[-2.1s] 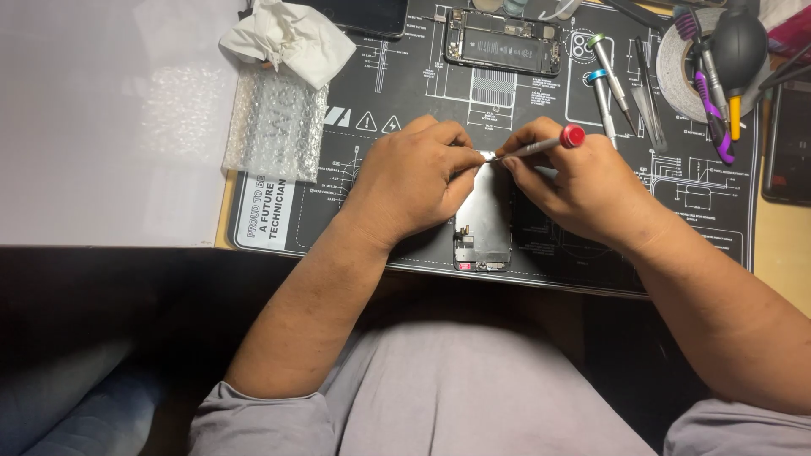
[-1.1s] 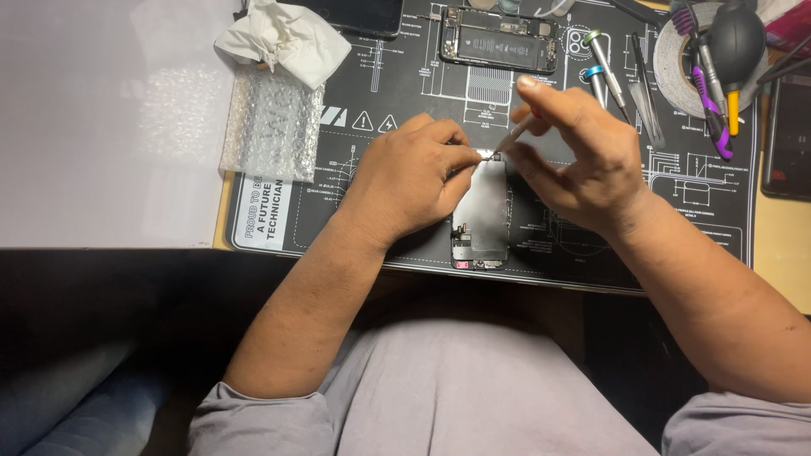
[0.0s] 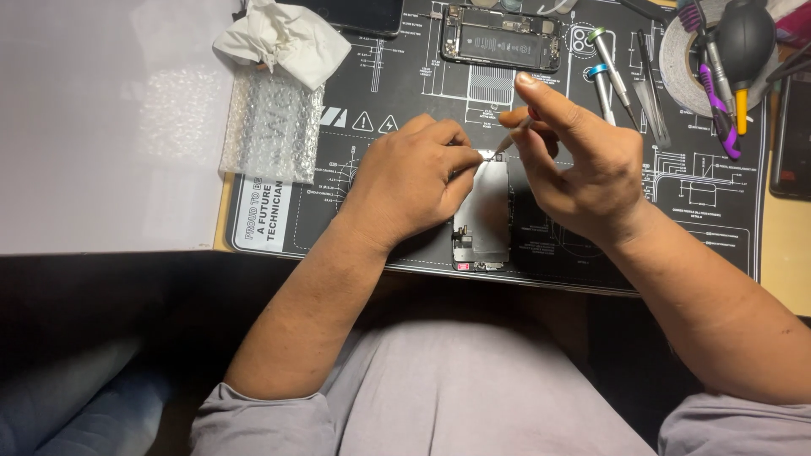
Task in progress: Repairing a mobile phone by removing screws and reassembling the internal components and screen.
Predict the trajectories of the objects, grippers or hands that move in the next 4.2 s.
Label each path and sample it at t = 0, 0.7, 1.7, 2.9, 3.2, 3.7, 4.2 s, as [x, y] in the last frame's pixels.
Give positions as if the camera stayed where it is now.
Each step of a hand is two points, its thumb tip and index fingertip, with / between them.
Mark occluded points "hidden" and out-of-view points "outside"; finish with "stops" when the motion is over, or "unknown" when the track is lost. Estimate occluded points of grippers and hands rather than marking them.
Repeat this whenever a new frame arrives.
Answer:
red-capped precision screwdriver: [514, 134] [515, 134] [626, 88] [618, 72] [617, 70] [611, 73] [585, 75]
left hand: [473, 170]/[479, 167] [474, 171]/[480, 166] [487, 157]/[488, 150] outside/[614, 444] [485, 193]/[482, 211] [431, 101]/[424, 114] [439, 117]/[429, 126]
right hand: [523, 127]/[525, 84] [507, 126]/[523, 78] [611, 84]/[708, 4] [586, 73]/[590, 68] [585, 73]/[588, 68] [579, 76]/[582, 71] [557, 86]/[556, 78]

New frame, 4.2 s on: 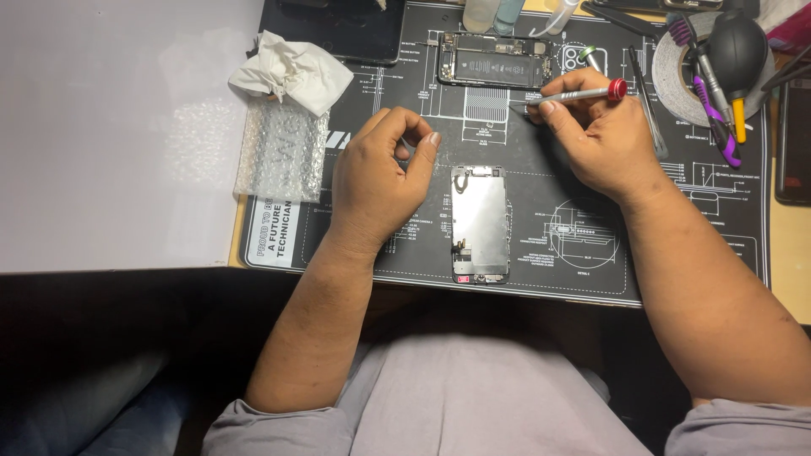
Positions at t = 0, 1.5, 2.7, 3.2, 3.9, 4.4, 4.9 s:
red-capped precision screwdriver: [573, 95] [547, 161] [527, 177] [522, 174] [497, 155] [491, 144] [488, 150]
left hand: [434, 140]/[424, 148] [463, 168]/[462, 166] [452, 172]/[453, 173] [452, 172]/[454, 172] [452, 174]/[455, 172] [452, 172]/[451, 179] [453, 172]/[454, 180]
right hand: [547, 106]/[546, 98] [514, 171]/[511, 156] [495, 183]/[493, 169] [493, 183]/[494, 169] [483, 175]/[493, 158] [480, 167]/[510, 86] [472, 156]/[483, 121]

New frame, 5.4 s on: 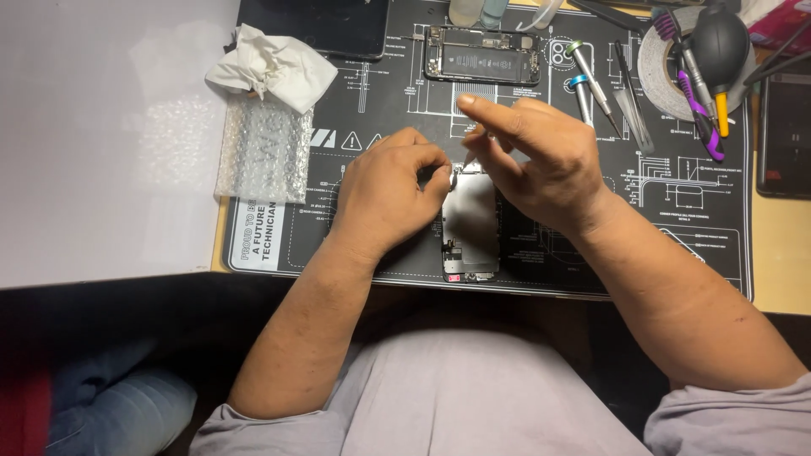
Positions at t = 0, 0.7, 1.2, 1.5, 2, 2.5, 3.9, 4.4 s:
red-capped precision screwdriver: [479, 143] [482, 142] [473, 148] [475, 147] [545, 111] [597, 64] [557, 167] [544, 169]
left hand: [447, 170]/[444, 175] [444, 168]/[446, 174] [443, 168]/[444, 176] [443, 168]/[445, 174] [449, 173]/[452, 161] [465, 184]/[475, 173] [466, 198]/[468, 177] [463, 198]/[463, 178]
right hand: [470, 130]/[465, 102] [465, 149]/[470, 111] [476, 141]/[467, 105] [485, 140]/[472, 99] [513, 129]/[611, 31] [562, 75]/[581, 66] [529, 180]/[534, 166] [504, 177]/[510, 167]

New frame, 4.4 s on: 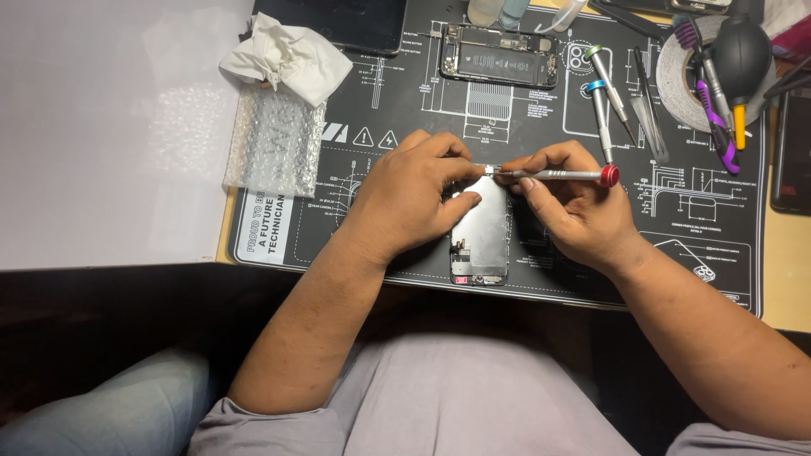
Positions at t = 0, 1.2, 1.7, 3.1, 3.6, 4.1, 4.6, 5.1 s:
red-capped precision screwdriver: [558, 175] [565, 178] [560, 180] [570, 175] [560, 173] [556, 173] [551, 165] [518, 141]
right hand: [517, 181]/[523, 170] [527, 186]/[535, 174] [525, 188]/[531, 176] [532, 183]/[539, 172] [519, 178]/[530, 171] [514, 176]/[524, 170] [512, 175]/[520, 166] [503, 169]/[564, 82]

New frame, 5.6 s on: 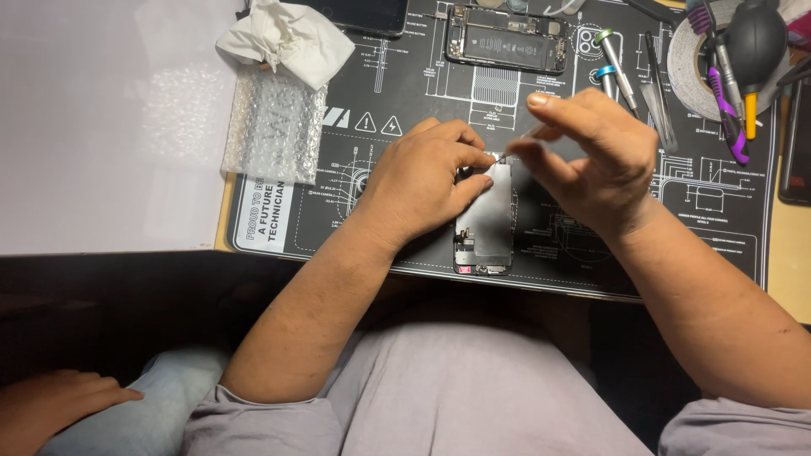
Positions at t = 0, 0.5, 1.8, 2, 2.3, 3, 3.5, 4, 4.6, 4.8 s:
red-capped precision screwdriver: [527, 134] [524, 138] [581, 119] [681, 72] [671, 74] [611, 102] [644, 74] [620, 79] [620, 91] [581, 120]
left hand: [491, 181]/[493, 164] [492, 182]/[492, 165] [486, 173]/[487, 115] [453, 119]/[456, 80] [418, 82]/[411, 129] [480, 180]/[465, 150] [480, 186]/[470, 154] [478, 187]/[471, 155] [484, 165]/[470, 144] [478, 156]/[474, 137]
right hand: [510, 144]/[534, 103] [520, 119]/[529, 94] [572, 125]/[647, 66] [699, 58]/[784, 9] [680, 58]/[778, 2] [589, 113]/[596, 80] [604, 81]/[603, 72] [584, 86]/[580, 80] [576, 100]/[571, 87] [550, 136]/[542, 124]

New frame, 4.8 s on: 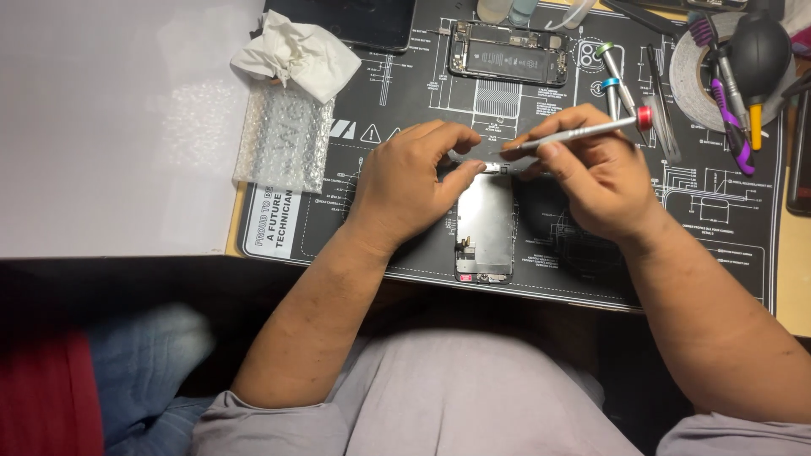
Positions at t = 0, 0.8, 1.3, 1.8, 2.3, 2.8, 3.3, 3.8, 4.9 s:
red-capped precision screwdriver: [577, 133] [562, 145] [561, 145] [566, 142] [535, 153] [532, 154] [499, 144] [495, 139] [506, 135]
left hand: [477, 167]/[474, 149] [479, 172]/[477, 171] [479, 174]/[477, 173] [469, 171]/[460, 160] [463, 187]/[461, 175] [464, 188]/[461, 173] [466, 189]/[461, 173] stops
right hand: [547, 149]/[539, 137] [532, 162]/[524, 150] [529, 163]/[523, 154] [534, 158]/[525, 144] [497, 160]/[491, 150] [495, 163]/[490, 152] [480, 150]/[482, 151] [483, 157]/[512, 101] [493, 145]/[521, 95]

